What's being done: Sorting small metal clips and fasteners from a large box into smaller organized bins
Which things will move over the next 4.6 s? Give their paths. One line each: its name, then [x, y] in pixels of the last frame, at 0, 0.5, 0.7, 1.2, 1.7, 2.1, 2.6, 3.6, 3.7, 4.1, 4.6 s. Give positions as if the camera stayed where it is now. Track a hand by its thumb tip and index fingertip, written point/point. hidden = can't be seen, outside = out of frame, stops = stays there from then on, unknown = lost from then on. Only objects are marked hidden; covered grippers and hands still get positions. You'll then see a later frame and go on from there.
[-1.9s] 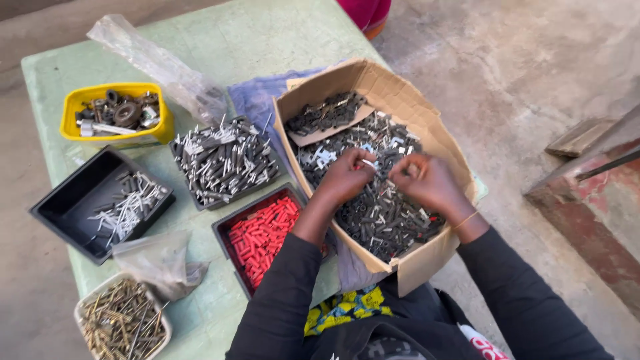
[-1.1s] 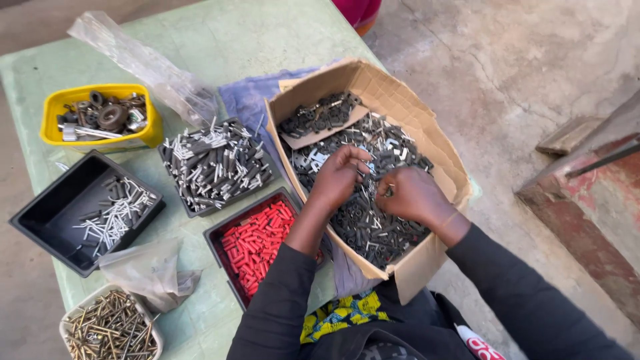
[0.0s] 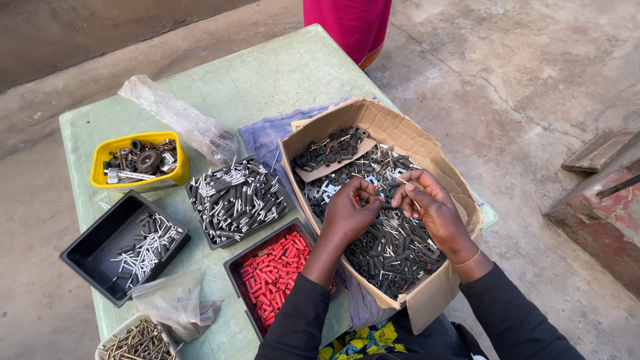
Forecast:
thin metal screw: [403, 181] [391, 195] [397, 191] [399, 187] [403, 188] [399, 191] [396, 190] [413, 185] [411, 193] [405, 223] [398, 234]
left hand: [378, 200]/[375, 195] [376, 201]/[374, 196] [379, 200]/[378, 193] [380, 203]/[381, 197] [385, 204]/[386, 199] [385, 204]/[385, 200] [382, 206]/[381, 204] [373, 191]/[377, 187] [360, 180]/[372, 183] [370, 177]/[376, 188] [376, 184]/[377, 191]
right hand: [407, 187]/[397, 176] [398, 199]/[387, 196] [398, 194]/[390, 190] [406, 184]/[398, 184] [408, 185]/[400, 187] [406, 186]/[397, 189] [395, 188]/[388, 191] [402, 189]/[397, 186] [403, 216]/[401, 214] [404, 242]/[389, 229] [392, 255]/[397, 251]

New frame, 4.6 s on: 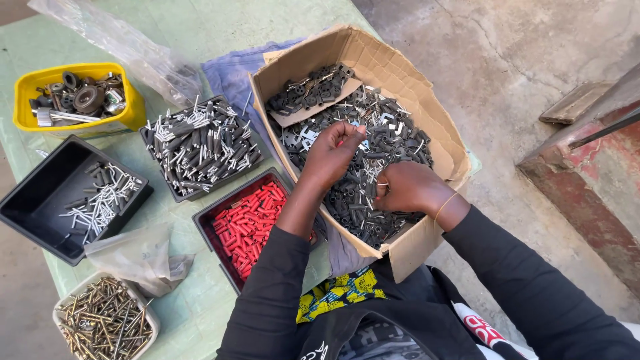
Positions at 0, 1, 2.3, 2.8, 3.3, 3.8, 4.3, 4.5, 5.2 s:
thin metal screw: [383, 184] [405, 165] [392, 169] [396, 148] [403, 174] [393, 183] [391, 184] [390, 184] [396, 188]
left hand: [363, 128]/[364, 136] [349, 128]/[360, 147] [351, 145]/[364, 143] [371, 167]/[375, 165] [366, 142]/[371, 152] [370, 147]/[370, 156] stops
right hand: [376, 205]/[381, 201] [396, 186]/[405, 173] [385, 185]/[384, 180] [370, 157]/[367, 148] [395, 185]/[393, 183] [397, 199]/[397, 195] [397, 201]/[395, 191] [394, 199]/[390, 189] [397, 201]/[398, 195]

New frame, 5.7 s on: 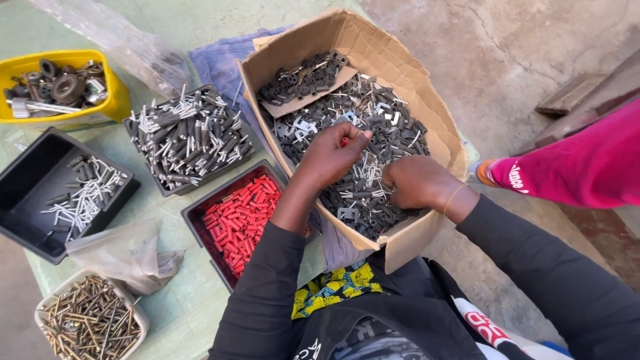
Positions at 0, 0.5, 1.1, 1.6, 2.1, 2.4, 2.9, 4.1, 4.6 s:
left hand: [367, 136]/[365, 145] [365, 138]/[363, 148] [367, 143]/[372, 154] [345, 110]/[357, 132] [345, 109]/[352, 138] [351, 114]/[356, 141] [353, 117]/[356, 146] [355, 120]/[355, 147] [359, 120]/[359, 148]
right hand: [393, 196]/[394, 191] [376, 180]/[373, 174] [377, 153]/[376, 141] [365, 170]/[366, 159] [384, 183]/[377, 170] [368, 187]/[380, 178] [420, 166]/[424, 161] [419, 182]/[422, 179] [408, 179]/[409, 185]

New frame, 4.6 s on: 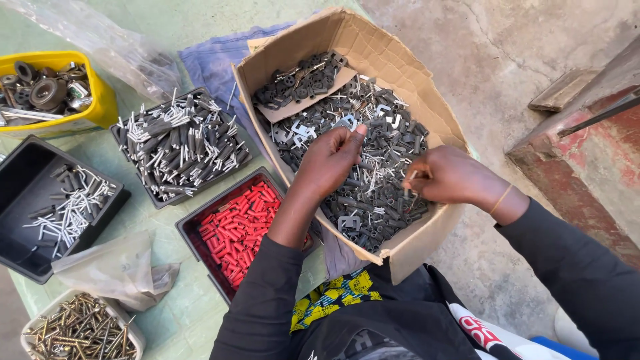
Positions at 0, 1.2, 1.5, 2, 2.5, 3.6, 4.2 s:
thin metal screw: [410, 180] hidden hidden hidden [398, 139] stops
small bunch of red wall plugs: hidden hidden hidden hidden [336, 150] hidden [271, 168]
left hand: [363, 128]/[362, 156] [331, 119]/[341, 119] [334, 123]/[347, 117] [353, 124]/[359, 128] [348, 119]/[350, 129] [359, 116]/[359, 129] [258, 142]/[277, 154]
right hand: [412, 186]/[412, 192] [370, 146]/[361, 148] [354, 157]/[355, 146] [402, 129]/[382, 121] [382, 139]/[375, 134] [381, 134]/[377, 124] [410, 142]/[393, 136]

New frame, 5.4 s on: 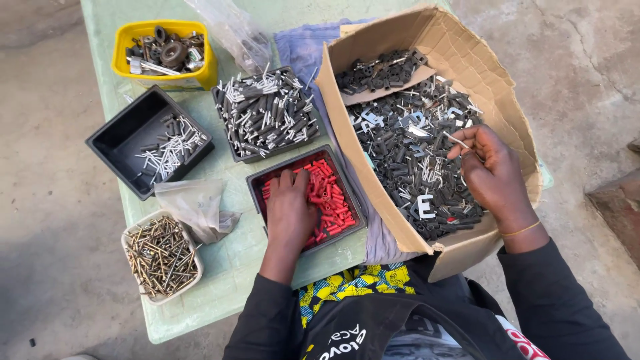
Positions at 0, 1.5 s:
thin metal screw: [457, 141] [451, 204]
left hand: [302, 208]/[307, 181] [416, 218]/[406, 214]
right hand: [469, 155]/[453, 140] [455, 213]/[455, 213]

